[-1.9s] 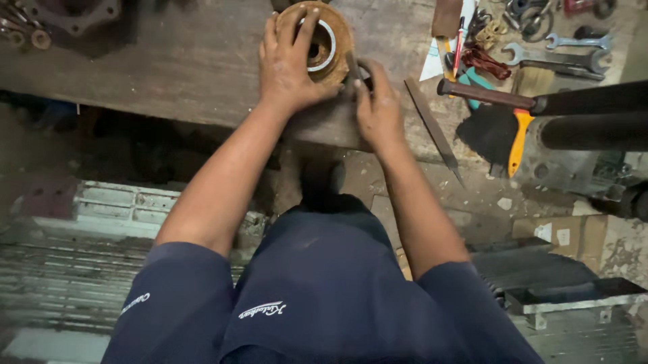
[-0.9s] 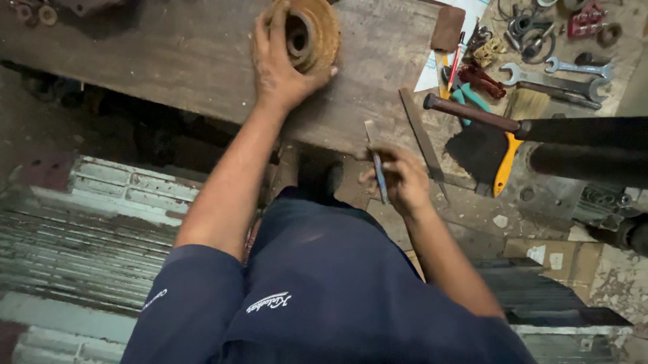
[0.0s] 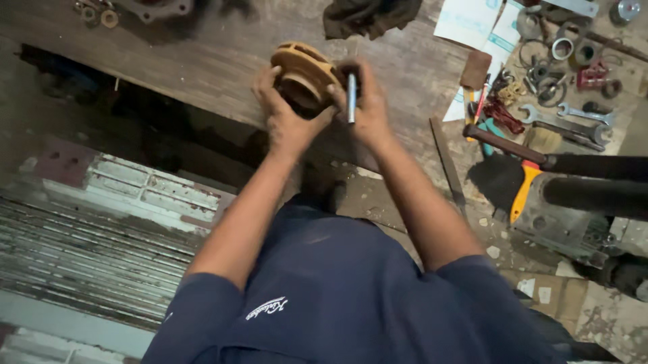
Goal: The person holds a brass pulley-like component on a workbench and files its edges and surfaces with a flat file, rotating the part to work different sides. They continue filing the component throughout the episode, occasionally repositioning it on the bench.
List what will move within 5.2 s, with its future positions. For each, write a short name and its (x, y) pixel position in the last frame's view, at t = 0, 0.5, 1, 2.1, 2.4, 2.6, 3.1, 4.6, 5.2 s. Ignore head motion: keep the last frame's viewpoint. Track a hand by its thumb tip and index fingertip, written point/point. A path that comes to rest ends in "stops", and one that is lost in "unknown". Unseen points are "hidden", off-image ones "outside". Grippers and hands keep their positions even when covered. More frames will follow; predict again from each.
brass pulley-like impeller: (307, 79) (316, 87) (301, 95) (307, 95) (306, 97) (308, 97) (306, 102) (305, 114) (302, 116)
steel chisel: (351, 93) (363, 73) (383, 150) (336, 133) (349, 140) (341, 126) (357, 122) (342, 170) (326, 162)
left hand: (333, 102)/(275, 65) (314, 100)/(311, 60) (302, 107)/(289, 59) (301, 107)/(296, 57) (301, 110)/(298, 58) (304, 113)/(299, 60) (304, 124)/(298, 67) (300, 116)/(301, 72) (295, 119)/(294, 73)
right hand: (340, 81)/(351, 63) (349, 84)/(353, 62) (376, 139)/(382, 131) (329, 126)/(333, 119) (334, 125)/(336, 118) (338, 120)/(343, 122) (344, 122)/(347, 126) (326, 144)/(325, 133) (326, 146)/(334, 151)

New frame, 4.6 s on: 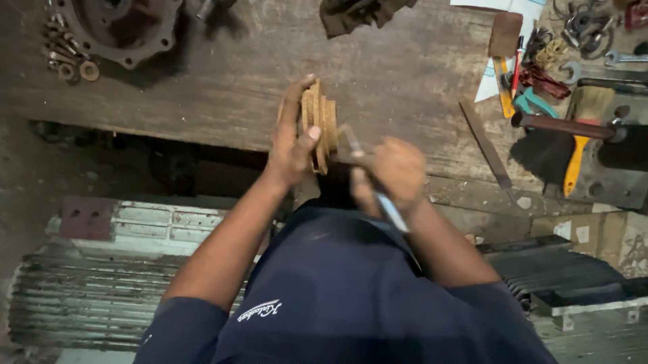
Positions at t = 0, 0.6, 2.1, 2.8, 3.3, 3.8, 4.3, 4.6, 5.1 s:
brass pulley-like impeller: (319, 123) (316, 127) (327, 111) (325, 111) (325, 113) (328, 117) (325, 132) (334, 143) (329, 130)
steel chisel: (375, 180) (355, 174) (373, 165) (353, 170) (379, 184) (394, 171) (381, 146) (370, 160) (391, 172)
left hand: (315, 129)/(304, 77) (311, 134)/(297, 80) (330, 124)/(310, 68) (317, 110)/(307, 69) (314, 109)/(305, 70) (321, 119)/(310, 75) (317, 149)/(305, 98) (329, 161)/(315, 110) (318, 126)/(318, 92)
right hand: (350, 155)/(348, 145) (351, 157)/(361, 161) (360, 157)/(363, 148) (347, 157)/(348, 143) (357, 153)/(355, 140) (360, 150)/(364, 142) (363, 139)/(365, 122) (348, 157)/(361, 134) (369, 165)/(377, 145)

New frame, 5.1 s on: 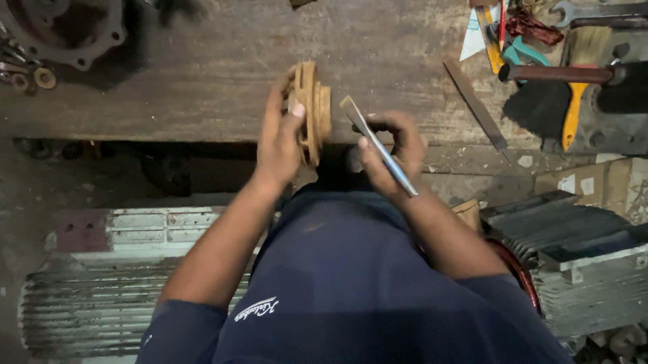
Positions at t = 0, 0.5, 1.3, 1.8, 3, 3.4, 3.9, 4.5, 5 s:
brass pulley-like impeller: (310, 110) (299, 110) (302, 113) (308, 114) (311, 111) (322, 103) (319, 102) (317, 101) (310, 99)
steel chisel: (379, 147) (339, 170) (345, 164) (367, 169) (351, 157) (421, 138) (373, 152) (353, 163) (438, 110)
left hand: (297, 107)/(293, 71) (273, 97)/(277, 72) (280, 104)/(276, 74) (302, 114)/(283, 76) (310, 116)/(290, 77) (318, 124)/(299, 69) (321, 108)/(297, 64) (309, 97)/(294, 62) (304, 96)/(290, 62)
right hand: (355, 142)/(361, 119) (332, 165)/(334, 151) (332, 143)/(333, 131) (340, 139)/(341, 128) (346, 135)/(346, 127) (391, 115)/(397, 103) (356, 145)/(360, 130) (344, 149)/(345, 135) (410, 86)/(420, 74)

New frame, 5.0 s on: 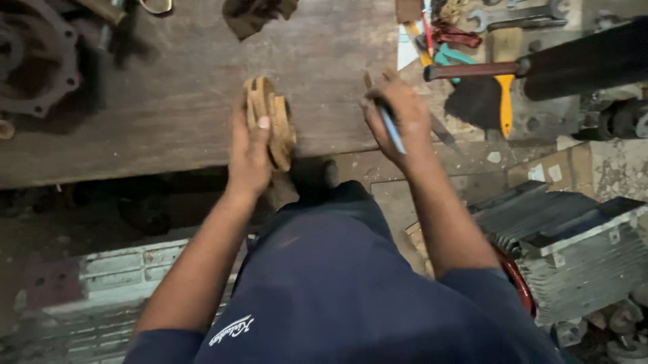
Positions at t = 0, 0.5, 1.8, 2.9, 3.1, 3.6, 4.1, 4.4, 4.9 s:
brass pulley-like impeller: (271, 121) (262, 120) (277, 92) (276, 100) (275, 93) (282, 96) (284, 101) (279, 100) (280, 96)
steel chisel: (386, 115) (378, 89) stops
flat metal file: (433, 121) (409, 95) (315, 124) (310, 130) (306, 123) (307, 119) (315, 141) (311, 137) (324, 153)
left hand: (264, 118)/(248, 89) (246, 105)/(244, 85) (268, 67)/(239, 37) (268, 83)/(237, 54) (265, 75)/(234, 52) (275, 80)/(245, 55) (270, 82)/(246, 57) (264, 82)/(237, 58) (264, 79)/(240, 58)
right hand: (362, 98)/(367, 86) (404, 112)/(401, 84) (336, 145)/(313, 111) (324, 153)/(309, 118) (325, 143)/(309, 109) (328, 145)/(312, 112) (328, 149)/(309, 121) (322, 147)/(307, 118) (334, 157)/(313, 130)

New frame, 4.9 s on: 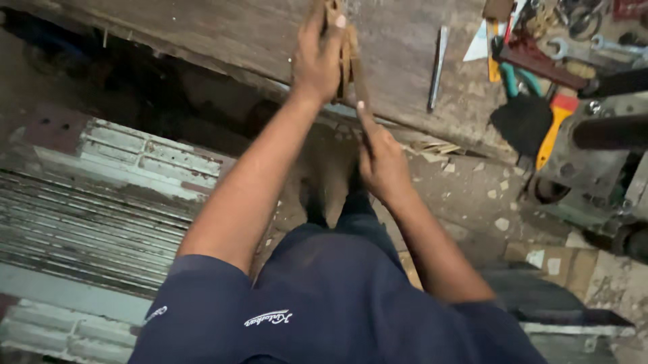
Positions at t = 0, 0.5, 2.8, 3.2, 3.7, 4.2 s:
brass pulley-like impeller: (341, 49) (346, 43) hidden (339, 37) (334, 35) (333, 35)
flat metal file: (361, 103) (394, 109) (357, 79) (372, 85) (363, 69) (358, 68)
right hand: (364, 128)/(358, 89) (379, 133)/(390, 100) (368, 126)/(365, 83) (370, 119)/(371, 82) (365, 112)/(362, 64) (361, 115)/(358, 65)

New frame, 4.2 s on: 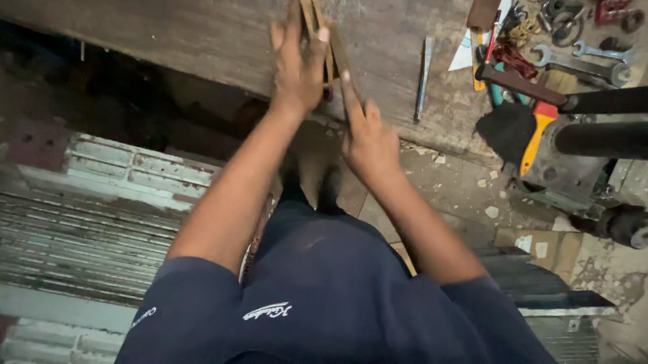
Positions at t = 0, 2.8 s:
flat metal file: (345, 75) (349, 62)

